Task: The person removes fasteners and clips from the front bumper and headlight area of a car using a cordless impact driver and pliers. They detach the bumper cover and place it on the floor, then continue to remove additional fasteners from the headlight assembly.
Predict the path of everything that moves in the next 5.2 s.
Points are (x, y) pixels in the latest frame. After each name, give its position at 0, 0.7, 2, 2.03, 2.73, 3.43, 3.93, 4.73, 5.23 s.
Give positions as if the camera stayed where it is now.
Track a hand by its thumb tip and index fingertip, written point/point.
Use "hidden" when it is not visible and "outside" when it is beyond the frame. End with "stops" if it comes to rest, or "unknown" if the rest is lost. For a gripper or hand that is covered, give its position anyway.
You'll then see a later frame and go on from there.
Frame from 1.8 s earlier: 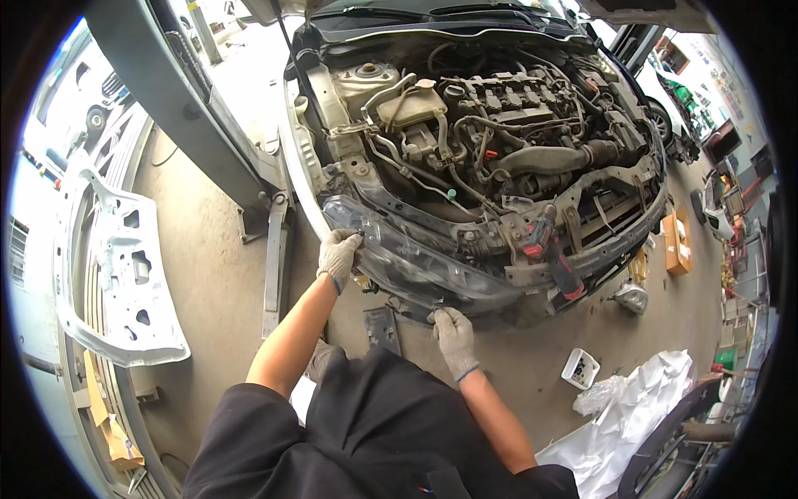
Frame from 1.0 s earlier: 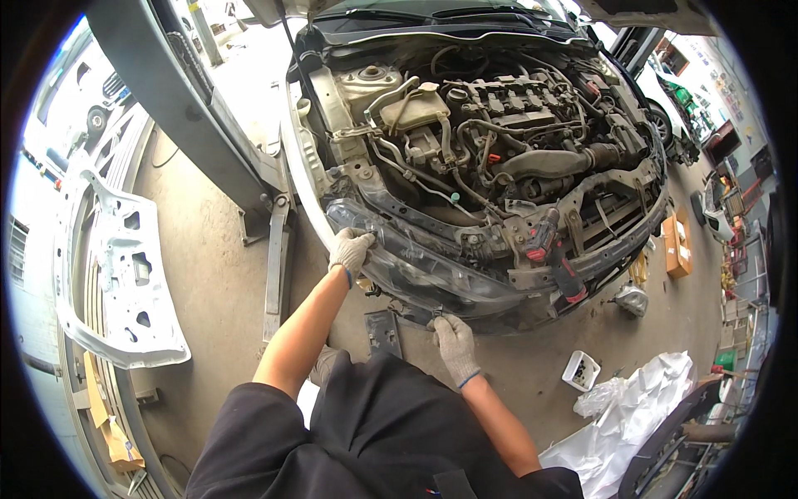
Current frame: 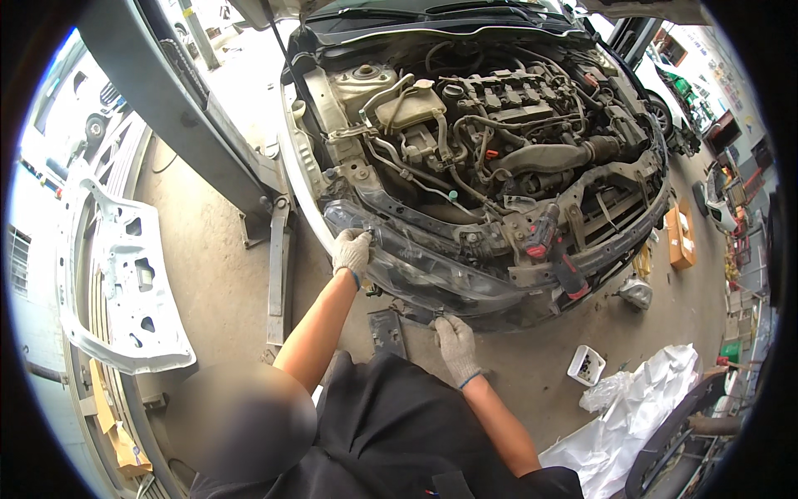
small metal clip: (372, 233) (373, 230) (363, 244) (364, 245) (392, 261) (398, 268) (405, 288) (389, 271) (367, 266)
left hand: (369, 235)/(368, 234) (371, 229)/(371, 233) (360, 245)/(359, 243) (361, 246)/(359, 244) (387, 264)/(388, 258) (393, 274)/(397, 263) (397, 281)/(400, 279) (383, 274)/(385, 270) (361, 267)/(367, 266)
right hand: (441, 320)/(432, 328) (442, 318)/(435, 325) (460, 286)/(451, 294) (460, 286)/(452, 293) (526, 276)/(518, 285) (524, 264)/(521, 277) (450, 309)/(444, 297) (544, 261)/(561, 240) (539, 269)/(555, 248)

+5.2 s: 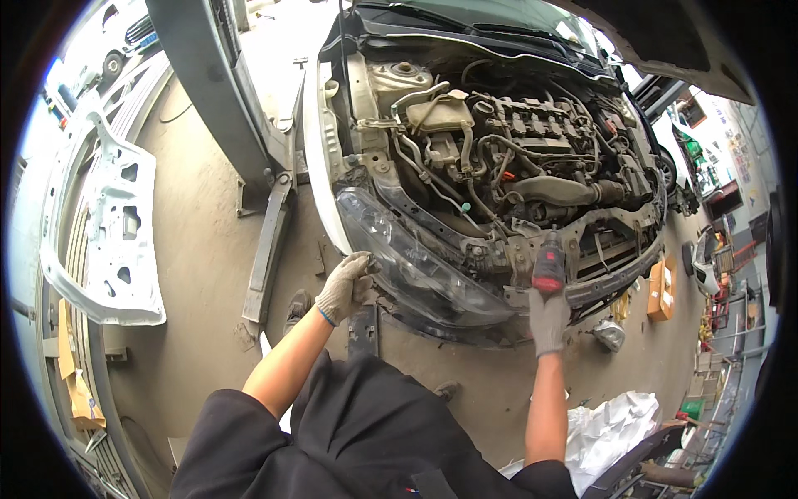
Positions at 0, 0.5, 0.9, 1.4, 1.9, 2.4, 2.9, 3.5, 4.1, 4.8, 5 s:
red and black cordless driver: (549, 266) (396, 335) (398, 335) (395, 339) (395, 335) (381, 321) (371, 294) stops
small metal clip: (372, 258) (375, 256) (379, 263) (380, 269) (382, 271) (379, 257) (379, 236) stops
left hand: (366, 258)/(371, 259) (369, 256)/(373, 252) (374, 266)/(375, 262) (376, 269)/(378, 267) (380, 276)/(383, 265) (375, 265)/(379, 256) (374, 240)/(370, 235) (378, 235)/(372, 230) stops
right hand: (533, 292)/(551, 276) (405, 357)/(414, 316) (405, 359)/(414, 320) (406, 361)/(415, 322) (406, 359)/(416, 321) (390, 345)/(408, 303) (380, 321)/(399, 284) (380, 314)/(400, 278) (378, 314)/(396, 278) (381, 309)/(394, 282) (381, 308)/(392, 285)

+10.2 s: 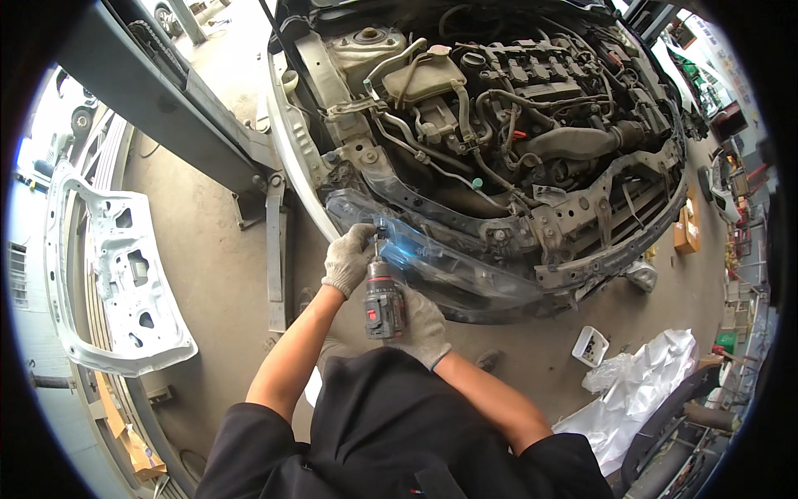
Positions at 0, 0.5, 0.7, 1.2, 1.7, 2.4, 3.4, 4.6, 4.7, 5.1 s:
red and black cordless driver: (384, 307) (397, 301) (406, 290) (435, 305) (396, 295) (386, 287) (385, 288) (379, 290) stops
left hand: (379, 242)/(372, 228) (375, 242)/(369, 229) (378, 240)/(368, 227) (387, 260)/(404, 276) (379, 246)/(391, 256) (379, 235)/(371, 220) (376, 237)/(370, 221) (376, 230)/(375, 237) stops
right hand: (389, 320)/(400, 286) (393, 311)/(408, 287) (399, 299)/(418, 273) (415, 316)/(423, 297) (386, 316)/(410, 274) (381, 308)/(403, 264) (383, 303)/(400, 269) (368, 306)/(392, 268) (368, 304)/(390, 267) (364, 312)/(389, 272)

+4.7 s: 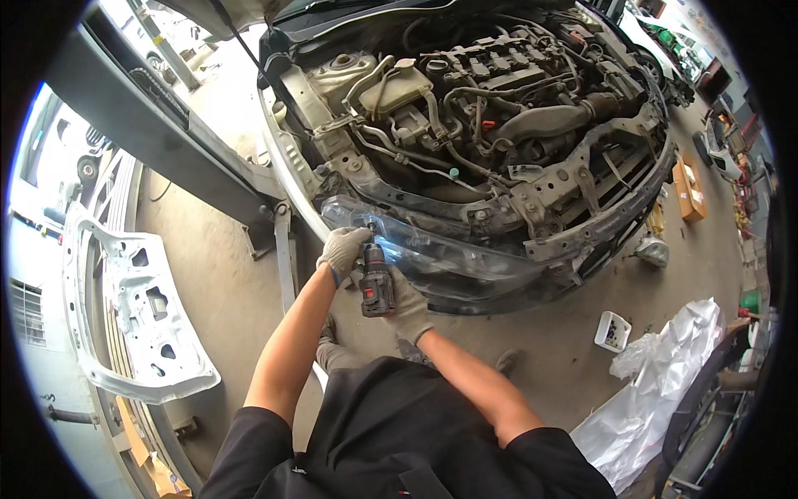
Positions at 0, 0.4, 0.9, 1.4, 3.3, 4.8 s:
red and black cordless driver: (377, 286) (377, 287) (381, 288) (379, 288) (402, 297) (558, 206)
small metal clip: (372, 230) (372, 230) (372, 229) (373, 229) hidden (429, 312)
left hand: (369, 232)/(370, 239) (370, 232)/(372, 240) (369, 232)/(373, 238) (369, 231)/(373, 237) (352, 231)/(355, 235) (416, 333)/(420, 318)
right hand: (371, 302)/(386, 264) (366, 307)/(385, 267) (378, 303)/(394, 262) (378, 300)/(392, 265) (390, 310)/(403, 271) (440, 322)/(449, 325)

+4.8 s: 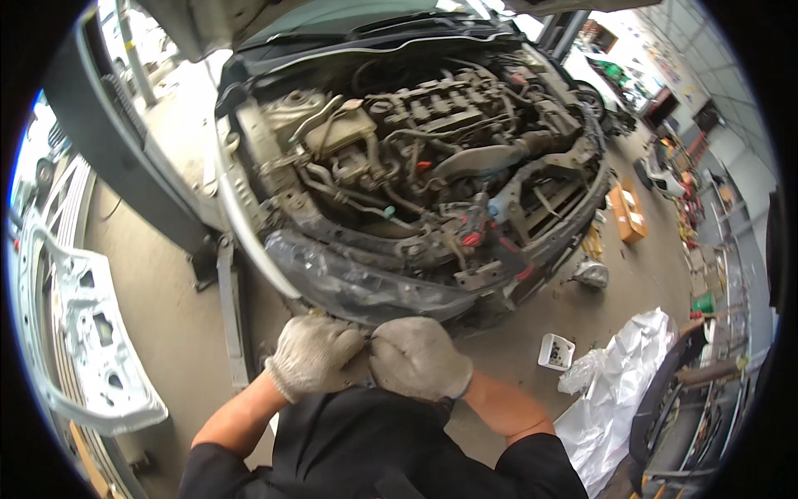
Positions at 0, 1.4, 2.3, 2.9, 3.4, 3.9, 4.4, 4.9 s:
orange-handled pliers: hidden hidden hidden (545, 210) (545, 210) (538, 215) (582, 217) (650, 185)
small metal clip: (368, 337) hidden hidden hidden hidden hidden hidden (634, 170)
left hand: (357, 357)/(360, 343) (420, 362)/(414, 363) (608, 293)/(607, 299) (615, 165)/(613, 164) (595, 141)/(589, 134) unknown
right hand: (379, 345)/(387, 348) (466, 343)/(455, 362) (610, 338)/(602, 339) (616, 267)/(610, 269) (556, 225)/(554, 225) (534, 221)/(532, 222) (581, 228)/(576, 229) (650, 203)/(642, 196)

